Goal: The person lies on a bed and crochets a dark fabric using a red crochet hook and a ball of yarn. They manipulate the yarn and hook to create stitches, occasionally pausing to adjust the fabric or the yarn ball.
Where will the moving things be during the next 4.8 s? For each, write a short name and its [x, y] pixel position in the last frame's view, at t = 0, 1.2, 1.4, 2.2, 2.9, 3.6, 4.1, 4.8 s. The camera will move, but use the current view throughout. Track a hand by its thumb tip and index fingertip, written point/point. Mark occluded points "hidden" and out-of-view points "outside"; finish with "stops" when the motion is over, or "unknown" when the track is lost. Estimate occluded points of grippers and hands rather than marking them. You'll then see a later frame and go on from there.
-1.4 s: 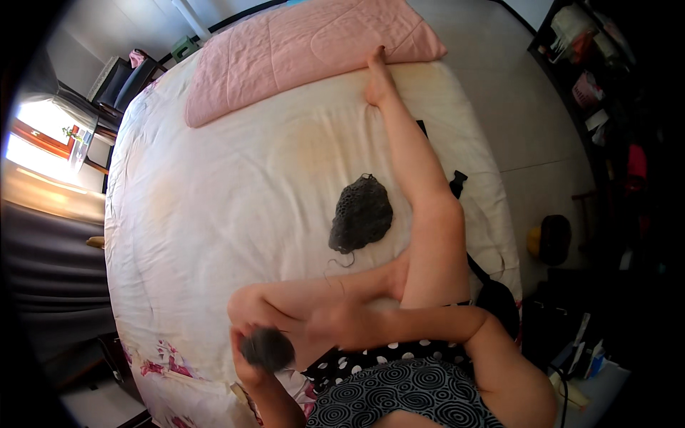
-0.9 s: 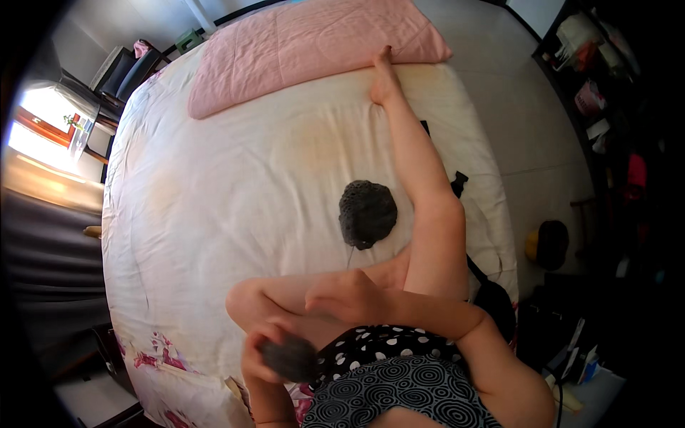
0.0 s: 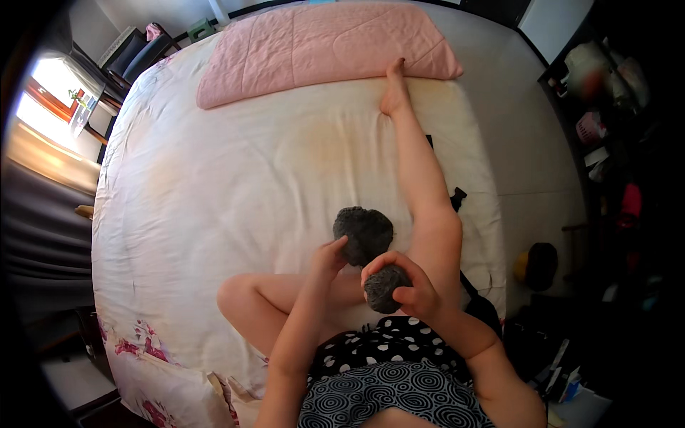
dark gray yarn ball: [386, 288] [381, 162] [363, 192] [370, 204] [375, 186] stops
dark gray crocheted fabric: [364, 233] [280, 227] [276, 242] [249, 239] [249, 239] [277, 242] [326, 282] [323, 276]
left hand: [341, 235]/[345, 237] [269, 246]/[268, 231] [263, 246]/[265, 228] [328, 214]/[321, 212] [198, 317]/[186, 305] [245, 238]/[255, 247] [282, 280]/[296, 271] [298, 293]/[297, 294]
right hand: [390, 284]/[375, 267] [386, 156]/[384, 152] [357, 194]/[362, 184] [362, 201]/[370, 195] [283, 214]/[286, 206] [295, 214]/[294, 224] [346, 255]/[340, 264] [367, 249]/[365, 246]

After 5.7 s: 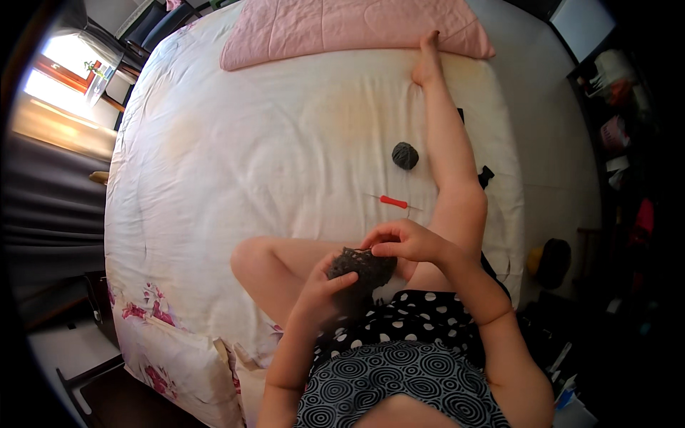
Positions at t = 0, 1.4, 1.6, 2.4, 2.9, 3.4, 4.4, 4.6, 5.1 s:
dark gray crocheted fabric: [360, 276] [325, 295] [318, 297] [314, 289] [286, 306] [283, 311] [279, 304] [278, 304] [288, 301]
left hand: [357, 275]/[357, 260] [296, 282]/[305, 271] [282, 285]/[290, 277] [291, 291]/[288, 284] [252, 303]/[253, 299] [257, 303]/[254, 297] [243, 293]/[239, 294] [250, 292]/[244, 287] [278, 286]/[276, 273]
right hand: [375, 252]/[365, 248] [383, 178]/[382, 181] [402, 162]/[403, 158] [300, 259]/[303, 259] [375, 131]/[375, 135] [265, 258]/[250, 253] [402, 130]/[401, 133] [299, 240]/[295, 236] [265, 269]/[265, 275]

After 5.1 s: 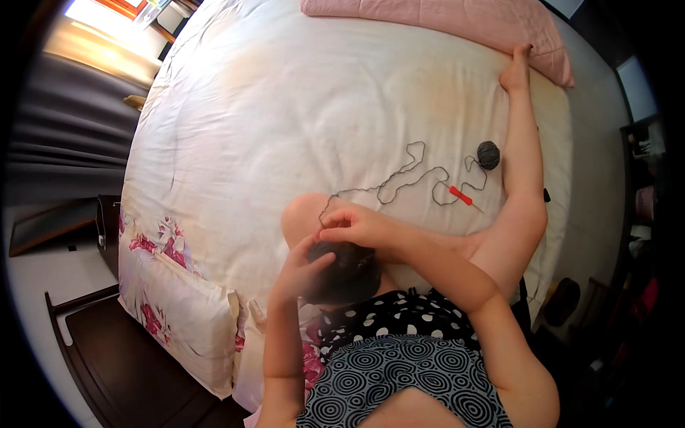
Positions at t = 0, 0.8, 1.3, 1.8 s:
dark gray crocheted fabric: [340, 273] [329, 265] stops
left hand: [331, 253]/[330, 238] [305, 251]/[297, 245] [219, 261]/[221, 261] [312, 245]/[291, 223]
right hand: [326, 232]/[322, 238] [363, 221]/[361, 213] [356, 231]/[356, 230] [324, 213]/[318, 209]

